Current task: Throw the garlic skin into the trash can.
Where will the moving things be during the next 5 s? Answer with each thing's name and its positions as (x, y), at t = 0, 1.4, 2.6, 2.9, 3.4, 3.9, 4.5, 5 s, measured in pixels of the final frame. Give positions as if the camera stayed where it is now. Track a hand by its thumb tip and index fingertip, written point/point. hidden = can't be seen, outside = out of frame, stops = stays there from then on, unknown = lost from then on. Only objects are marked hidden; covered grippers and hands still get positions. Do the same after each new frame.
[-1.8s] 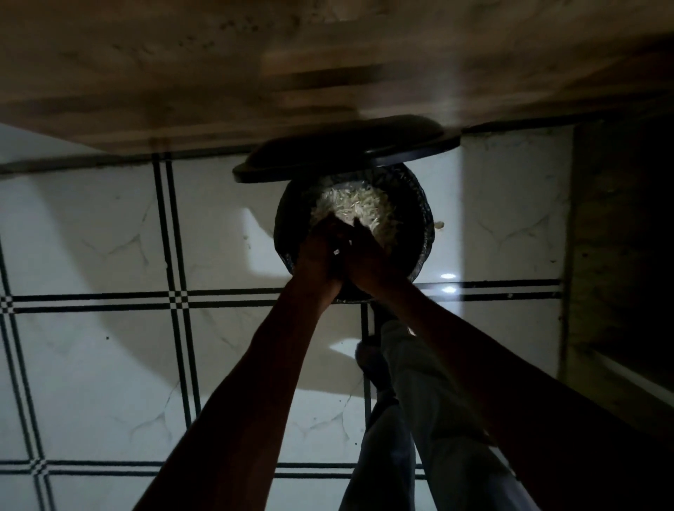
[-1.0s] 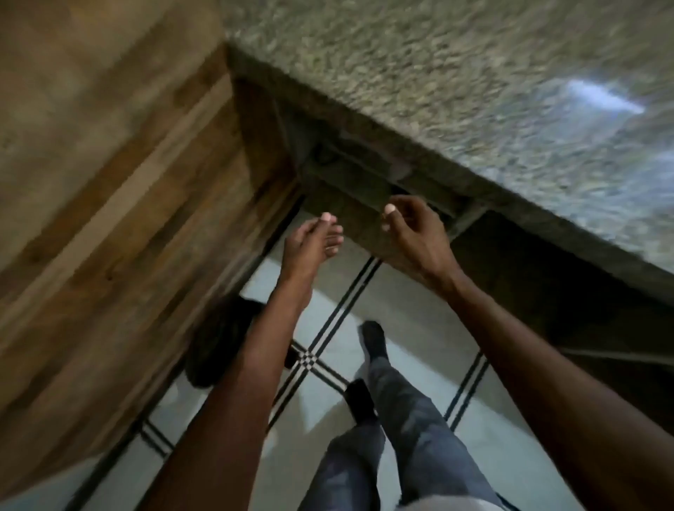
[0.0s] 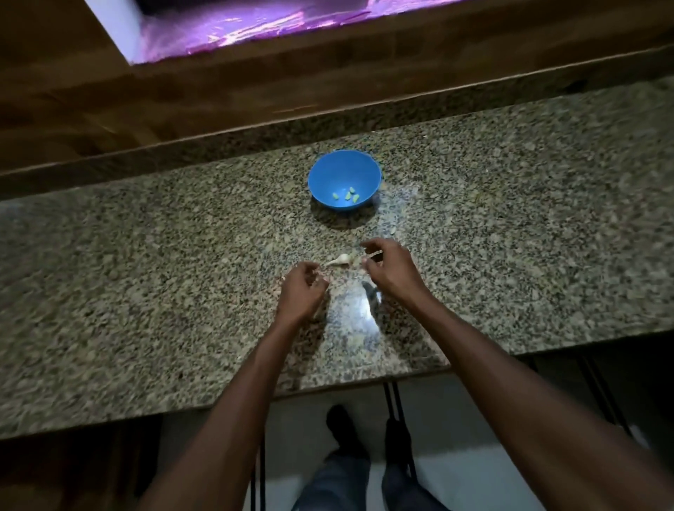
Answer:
small garlic bulb with stem: (341, 260) (331, 251) (336, 253) (335, 255) (338, 245) (339, 238) stops
garlic clove: hidden hidden hidden hidden (317, 263) (335, 269) hidden hidden
left hand: (326, 278)/(317, 267) (329, 254)/(328, 258) (330, 258)/(330, 258) (327, 261)/(323, 249) (322, 267)/(316, 258) (334, 271)/(318, 256) (322, 279)/(320, 267) (323, 281)/(321, 269)
right hand: (367, 259)/(363, 243) (328, 254)/(333, 247) (333, 255)/(340, 248) (333, 259)/(341, 254) (349, 245)/(342, 239) (340, 266)/(341, 267) (352, 275)/(349, 280) (341, 270)/(341, 275)

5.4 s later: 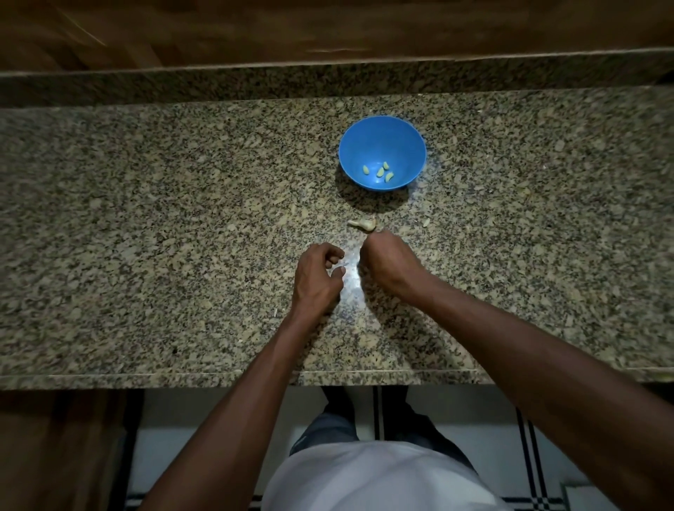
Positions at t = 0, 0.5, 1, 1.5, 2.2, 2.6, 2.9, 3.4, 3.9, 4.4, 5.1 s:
left hand: (341, 269)/(341, 256) (344, 269)/(340, 256) (359, 257)/(355, 253) (358, 263)/(361, 272) (352, 258)/(353, 257) (358, 266)/(358, 275) (345, 266)/(347, 270) (354, 258)/(351, 256) (355, 259)/(360, 260) (351, 266)/(352, 262) (361, 267)/(356, 259)
right hand: (376, 263)/(378, 271) (372, 266)/(378, 272) (363, 261)/(364, 262) (370, 260)/(368, 261) (364, 265)/(359, 269) (375, 264)/(371, 269) (390, 262)/(380, 267) (363, 255)/(359, 255) (361, 249)/(359, 253) (362, 268)/(358, 272) (364, 267)/(360, 274)

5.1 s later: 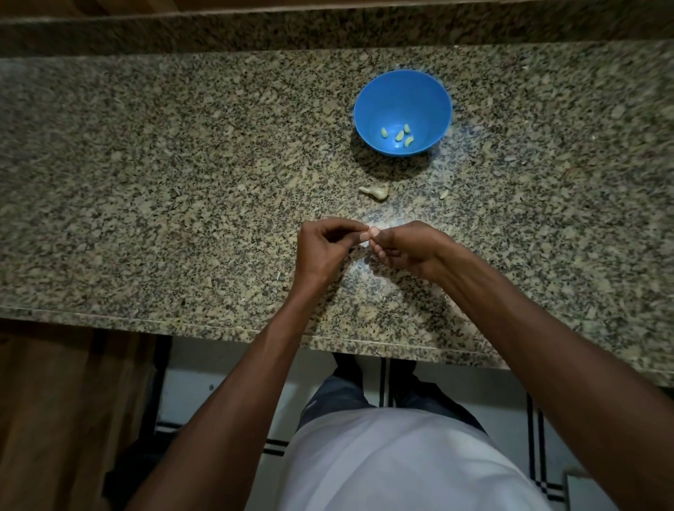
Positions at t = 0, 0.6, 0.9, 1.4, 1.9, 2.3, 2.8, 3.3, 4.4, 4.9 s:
left hand: (365, 236)/(361, 228) (354, 232)/(361, 228) (351, 237)/(353, 233) (364, 232)/(362, 225) (355, 238)/(355, 229) (351, 234)/(351, 226) (354, 238)/(352, 236) (356, 238)/(354, 231) (357, 238)/(352, 230) (364, 239)/(357, 237)
right hand: (368, 237)/(364, 244) (370, 239)/(366, 244) (372, 229)/(369, 233) (370, 232)/(370, 232) (378, 229)/(368, 222) (365, 234)/(361, 235) (364, 230)/(361, 233) (376, 240)/(373, 247) (367, 235)/(364, 233) (368, 240)/(366, 233)

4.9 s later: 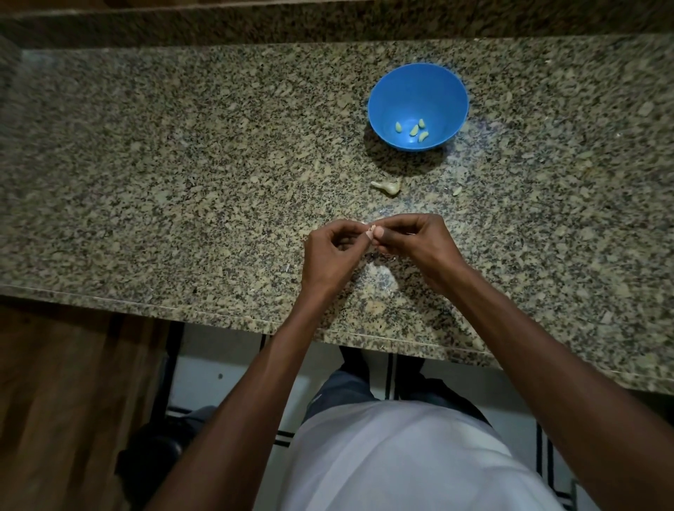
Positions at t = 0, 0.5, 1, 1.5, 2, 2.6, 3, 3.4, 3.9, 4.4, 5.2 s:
garlic clove: (372, 231) (375, 230) (375, 227) (383, 229) (386, 240) (463, 181) (456, 191) stops
bits of garlic skin: hidden hidden hidden hidden hidden (343, 222) hidden hidden hidden hidden (362, 277)
left hand: (374, 233)/(366, 231) (375, 234)/(373, 236) (371, 228)/(375, 233) (368, 238)/(358, 233) (373, 238)/(370, 235) (330, 209)/(334, 192) (348, 245)/(368, 233) (346, 234)/(371, 208) (337, 230)/(363, 199) (313, 273)/(327, 234) (361, 279)/(367, 255)
right hand: (378, 234)/(375, 228) (380, 234)/(373, 224) (378, 233)/(377, 221) (390, 235)/(386, 229) (387, 241)/(389, 238) (473, 183)/(466, 174) (420, 231)/(411, 234) (399, 229)/(393, 224) (371, 227)/(379, 223) (396, 287)/(389, 263) (375, 277)/(373, 273)

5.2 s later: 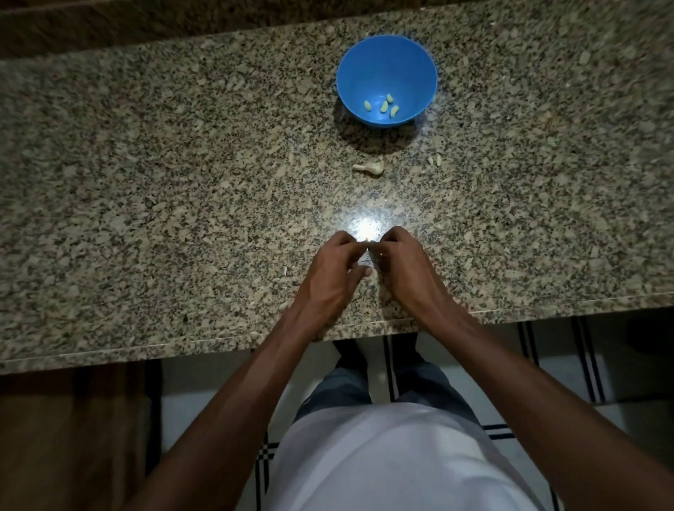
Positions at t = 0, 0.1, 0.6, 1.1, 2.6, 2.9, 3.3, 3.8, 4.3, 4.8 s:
bits of garlic skin: (366, 263) (368, 265) (364, 267) (329, 269) (260, 283) (258, 283) (255, 288) (268, 299) (264, 309) (195, 427)
left hand: (368, 266)/(368, 240) (366, 262)/(371, 246) (354, 263)/(360, 264) (330, 275)/(325, 276) (262, 294)/(256, 293) (258, 293)/(255, 293) (258, 302)/(253, 300) (273, 313)/(269, 314) (271, 324)/(265, 324) (196, 441)/(191, 447)
right hand: (380, 261)/(377, 257) (375, 262)/(370, 260) (382, 268)/(377, 274) (367, 237)/(367, 245) (383, 255)/(372, 242) (311, 275)/(295, 268) (327, 308)/(304, 306) (350, 300)/(347, 291) (347, 316)/(348, 311) (192, 375)/(185, 378)

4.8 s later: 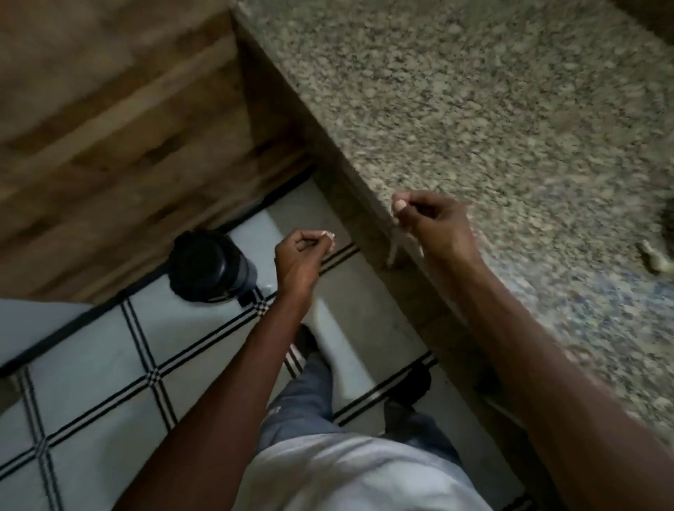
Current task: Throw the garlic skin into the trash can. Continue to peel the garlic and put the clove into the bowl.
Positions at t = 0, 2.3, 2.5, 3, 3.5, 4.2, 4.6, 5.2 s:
bits of garlic skin: (330, 235) (191, 271) hidden hidden hidden hidden hidden hidden
left hand: (329, 241)/(325, 240) (181, 271)/(190, 271) (177, 265)/(188, 261) (163, 223)/(172, 229) (373, 207)/(377, 215) (639, 270)/(631, 272) (628, 241)/(623, 242) (628, 237)/(630, 237)
right hand: (399, 206)/(394, 201) (184, 261)/(189, 257) (194, 268)/(198, 266) (188, 209)/(200, 205) (438, 263)/(460, 249) outside outside outside

